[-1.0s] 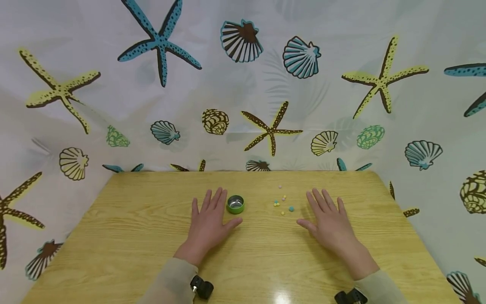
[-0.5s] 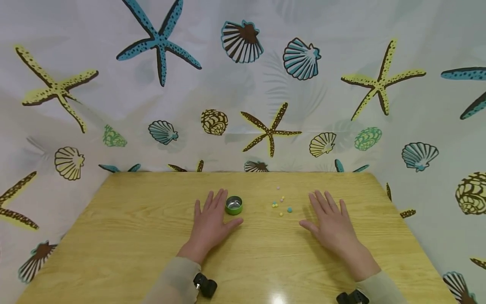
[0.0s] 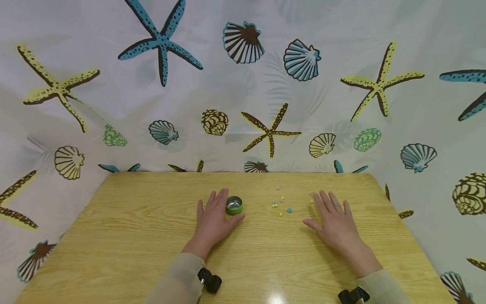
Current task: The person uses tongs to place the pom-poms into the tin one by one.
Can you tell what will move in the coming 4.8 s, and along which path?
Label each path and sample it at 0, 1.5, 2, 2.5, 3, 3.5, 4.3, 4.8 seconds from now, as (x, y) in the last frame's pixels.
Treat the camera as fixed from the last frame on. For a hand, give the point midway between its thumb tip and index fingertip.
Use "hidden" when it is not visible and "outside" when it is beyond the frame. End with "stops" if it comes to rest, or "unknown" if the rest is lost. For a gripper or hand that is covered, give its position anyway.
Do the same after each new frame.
small green metal tin: (234, 205) (234, 205) (237, 207) (241, 209) (244, 212) (247, 214) stops
left hand: (224, 196) (225, 198) (228, 199) (231, 202) (234, 204) (238, 207) stops
right hand: (290, 200) (304, 201) stops

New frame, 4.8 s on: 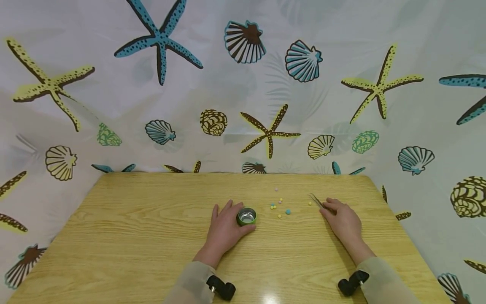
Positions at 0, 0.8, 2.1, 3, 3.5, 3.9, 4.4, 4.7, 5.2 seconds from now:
metal tweezer tongs: (320, 204) (325, 200) (310, 203) (308, 210) (309, 212) (310, 211) (311, 213) (312, 211) (307, 208)
right hand: (302, 200) (308, 197) (291, 200) (288, 204) (289, 205) (290, 205) (292, 207) (292, 206) (287, 202)

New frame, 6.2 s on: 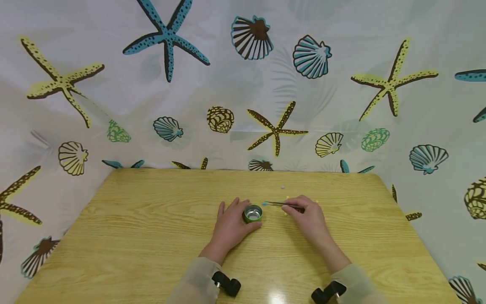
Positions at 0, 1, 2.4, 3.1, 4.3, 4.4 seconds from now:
metal tweezer tongs: (286, 204) (275, 209) (301, 187) stops
right hand: (266, 200) (258, 203) (283, 184) stops

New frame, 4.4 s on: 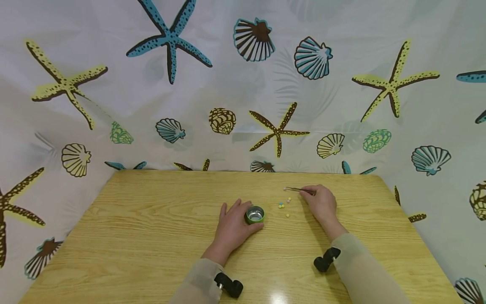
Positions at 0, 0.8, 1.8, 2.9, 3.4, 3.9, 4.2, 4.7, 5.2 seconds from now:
metal tweezer tongs: (301, 190) (301, 192) (286, 203) (278, 209) (292, 206) (309, 203) (317, 201) (329, 202) (338, 203)
small pink pom-pom: (286, 189) (283, 189) (267, 201) hidden hidden hidden hidden hidden hidden
right hand: (283, 186) (282, 187) (268, 198) (263, 205) (274, 200) (288, 198) (296, 196) (306, 196) (315, 198)

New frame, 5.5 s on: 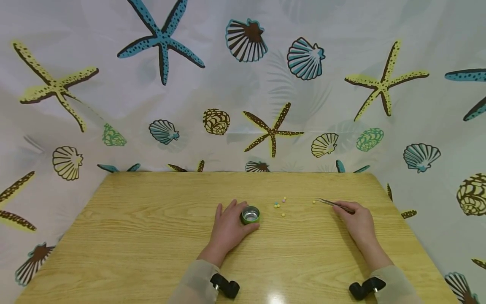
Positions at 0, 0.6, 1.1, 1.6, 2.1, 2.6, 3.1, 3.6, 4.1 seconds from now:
metal tweezer tongs: (335, 204) (334, 205) (333, 206) (334, 207) (328, 203) (318, 201) (310, 201) (294, 204) (282, 207)
small yellow pom-pom: (314, 202) (314, 202) (314, 201) (313, 201) (307, 197) (297, 196) (288, 196) (272, 201) (259, 206)
right hand: (312, 199) (311, 200) (310, 201) (311, 200) (306, 197) (297, 196) (289, 196) (275, 199) (263, 202)

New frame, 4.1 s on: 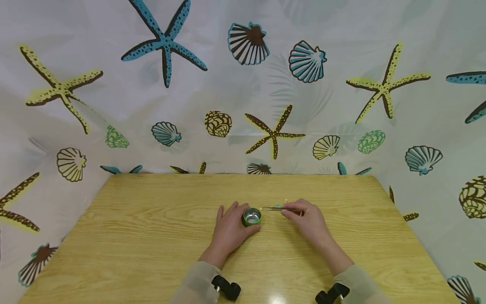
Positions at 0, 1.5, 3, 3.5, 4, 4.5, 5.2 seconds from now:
metal tweezer tongs: (283, 209) (295, 208) (307, 201) stops
right hand: (265, 203) (275, 202) (287, 196) (287, 197) unknown

